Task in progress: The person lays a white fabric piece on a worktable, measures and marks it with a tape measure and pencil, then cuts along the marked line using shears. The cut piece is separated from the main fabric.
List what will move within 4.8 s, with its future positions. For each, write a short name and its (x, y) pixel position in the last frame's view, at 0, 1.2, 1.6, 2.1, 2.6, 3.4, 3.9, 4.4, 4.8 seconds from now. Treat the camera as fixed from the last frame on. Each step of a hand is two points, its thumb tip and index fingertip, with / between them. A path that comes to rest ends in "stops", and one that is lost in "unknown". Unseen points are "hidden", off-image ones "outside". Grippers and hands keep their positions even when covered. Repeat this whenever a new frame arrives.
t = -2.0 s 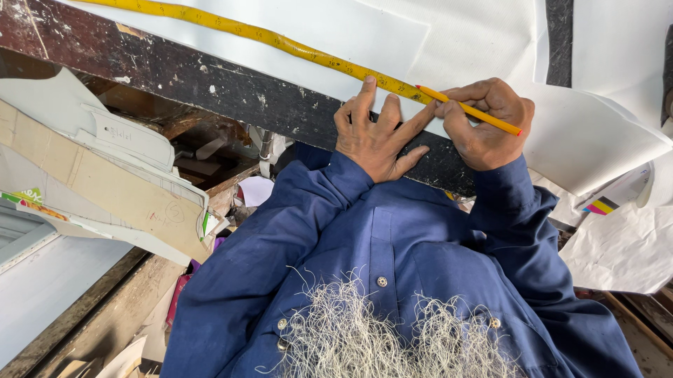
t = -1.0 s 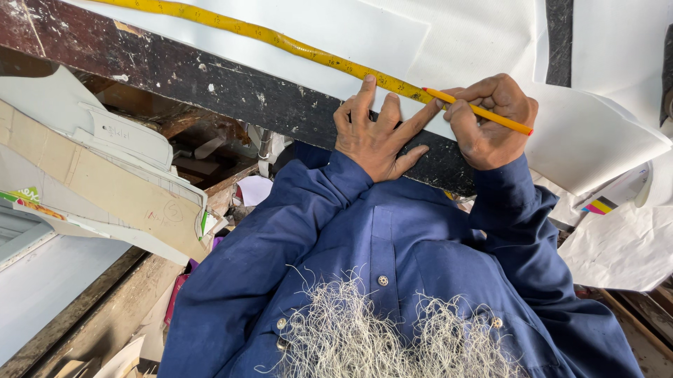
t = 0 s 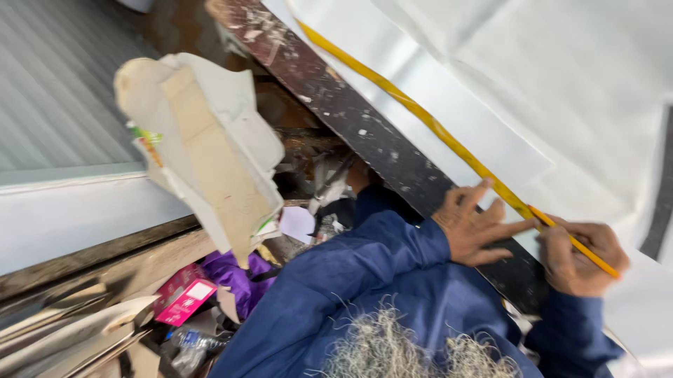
yellow tape measure: (426, 118) (446, 117) (431, 114) (417, 108) (413, 112) (388, 99) (390, 104) stops
orange pencil: (573, 242) (569, 240) (581, 252) (581, 257) (573, 264) (541, 253) (535, 255) stops
left hand: (512, 256)/(540, 222) (383, 100)/(390, 71) (296, 21)/(298, 1) (298, 3)/outside (293, 8)/outside outside outside outside outside
right hand: (561, 226)/(557, 233) (549, 230)/(554, 229) (562, 241)/(567, 240) (560, 247)/(566, 243) (551, 249)/(560, 247) (529, 230)/(538, 229) (529, 231)/(532, 233) stops

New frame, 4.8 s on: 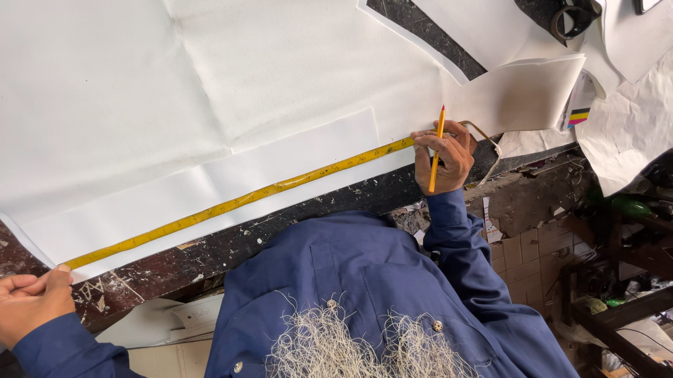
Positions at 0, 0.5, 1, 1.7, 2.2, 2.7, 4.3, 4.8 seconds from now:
yellow tape measure: (246, 198) (246, 201) (245, 196) (246, 190) (292, 204) (300, 233) (361, 263) hidden
orange pencil: (437, 149) (437, 149) (435, 144) (433, 129) (419, 121) (485, 71) outside outside
left hand: (61, 270)/(32, 274) (61, 272)/(33, 276) (60, 266)/(37, 271) (54, 258)/(39, 263) (342, 176)/(333, 156) (378, 185)/(377, 181) (221, 209)/(220, 193) (173, 357)/(159, 344)
right hand: (416, 139)/(417, 140) (413, 142)/(418, 142) (394, 145)/(416, 138) (389, 142)/(417, 120) (389, 142)/(408, 121) (484, 82)/(466, 64) (439, 189)/(432, 177) unknown

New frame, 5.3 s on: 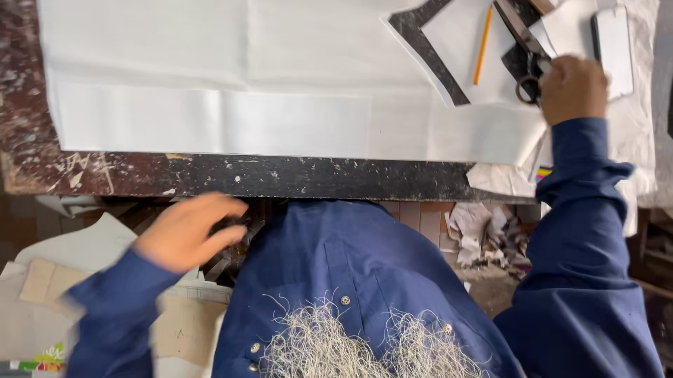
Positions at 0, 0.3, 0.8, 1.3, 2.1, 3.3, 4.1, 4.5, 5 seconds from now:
large metal shears: (529, 50) (527, 41) (502, 158) (395, 209) (387, 188) (410, 163) (447, 111) (432, 120) (434, 147)
left hand: (237, 238)/(239, 212) (338, 169)/(341, 152) (358, 157)/(354, 152) (355, 149)/(355, 147) (362, 158)/(358, 151) (358, 156)/(359, 150) (357, 159)/(354, 148) (345, 159)/(352, 149) (322, 170)/(330, 160)
right hand: (550, 73)/(560, 65) (521, 78)/(539, 73) (478, 201)/(474, 219) (394, 226)/(390, 244) (379, 198)/(378, 219) (430, 167)/(419, 200) (466, 98)/(491, 123) (440, 137)/(476, 146) (442, 173)/(459, 171)

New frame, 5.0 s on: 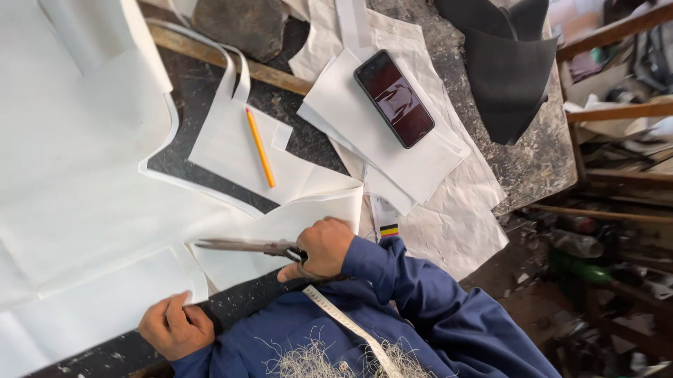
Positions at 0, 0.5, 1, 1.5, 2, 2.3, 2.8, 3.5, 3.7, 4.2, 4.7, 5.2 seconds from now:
large metal shears: (273, 249) (272, 249) (293, 235) (278, 233) (263, 268) (248, 277) (264, 277) (277, 191) (269, 193) (265, 194) (248, 200) (222, 211)
left hand: (183, 307)/(185, 295) (172, 315)/(177, 300) (195, 302)/(190, 293) (202, 293)/(193, 290) (203, 292)/(197, 285) (200, 291)/(196, 287) (205, 288)/(199, 284) (204, 295)/(163, 300) (194, 284)/(125, 298) (199, 280)/(126, 296) stops
right hand: (282, 283)/(314, 255) (281, 283)/(313, 258) (299, 253)/(332, 250) (288, 238)/(321, 247) (271, 286)/(288, 301) (249, 300)/(260, 314) (280, 280)/(280, 304) (286, 197)/(317, 193) (281, 197)/(314, 190) (281, 203)/(310, 190) (260, 215)/(296, 192) (238, 226)/(271, 204)

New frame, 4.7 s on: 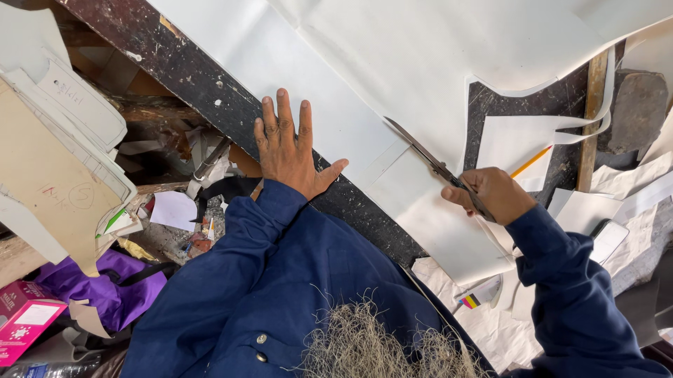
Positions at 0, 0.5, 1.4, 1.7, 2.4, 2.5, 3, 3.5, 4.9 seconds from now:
large metal shears: (442, 170) (427, 155) (417, 131) (419, 129) (399, 120) (397, 117) (376, 94) (353, 71) (299, 8)
left hand: (345, 161)/(302, 101) (346, 161)/(305, 101) (348, 156)/(305, 95) (282, 94)/(230, 53) (286, 68)/(223, 26) (286, 69)/(223, 26) (287, 70)/(223, 27) (288, 69)/(223, 25) (284, 72)/(222, 32)
right hand: (442, 192)/(470, 209) (426, 178)/(455, 196) (410, 159)/(436, 172) (412, 156)/(438, 171) (394, 144)/(422, 158) (394, 138)/(423, 156) (377, 115)/(408, 138) (352, 93)/(387, 117) (296, 24)/(336, 58)

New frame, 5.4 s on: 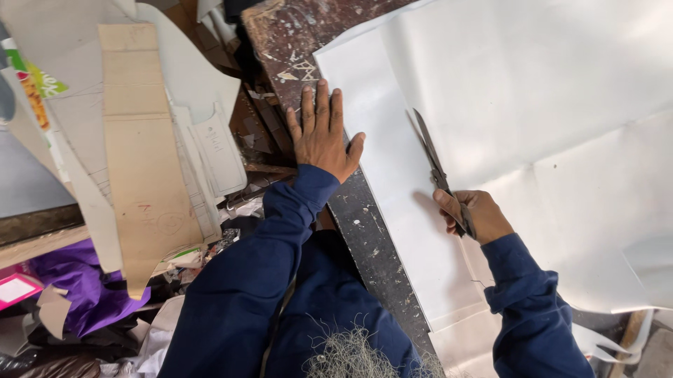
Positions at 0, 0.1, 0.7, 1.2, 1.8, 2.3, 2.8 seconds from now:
large metal shears: (439, 176) (437, 175) (429, 153) (422, 135) (416, 115) (405, 91) (450, 247)
left hand: (359, 136)/(334, 90) (360, 137)/(335, 91) (360, 139)/(334, 95) (361, 141)/(335, 97) (362, 141)/(335, 97) (362, 141)/(336, 96) (341, 129)/(318, 82)
right hand: (437, 192)/(447, 219) (435, 190)/(445, 217) (426, 171)/(438, 199) (413, 152)/(430, 178) (409, 130)/(423, 159) (397, 106)/(413, 136) (426, 274)/(430, 282)

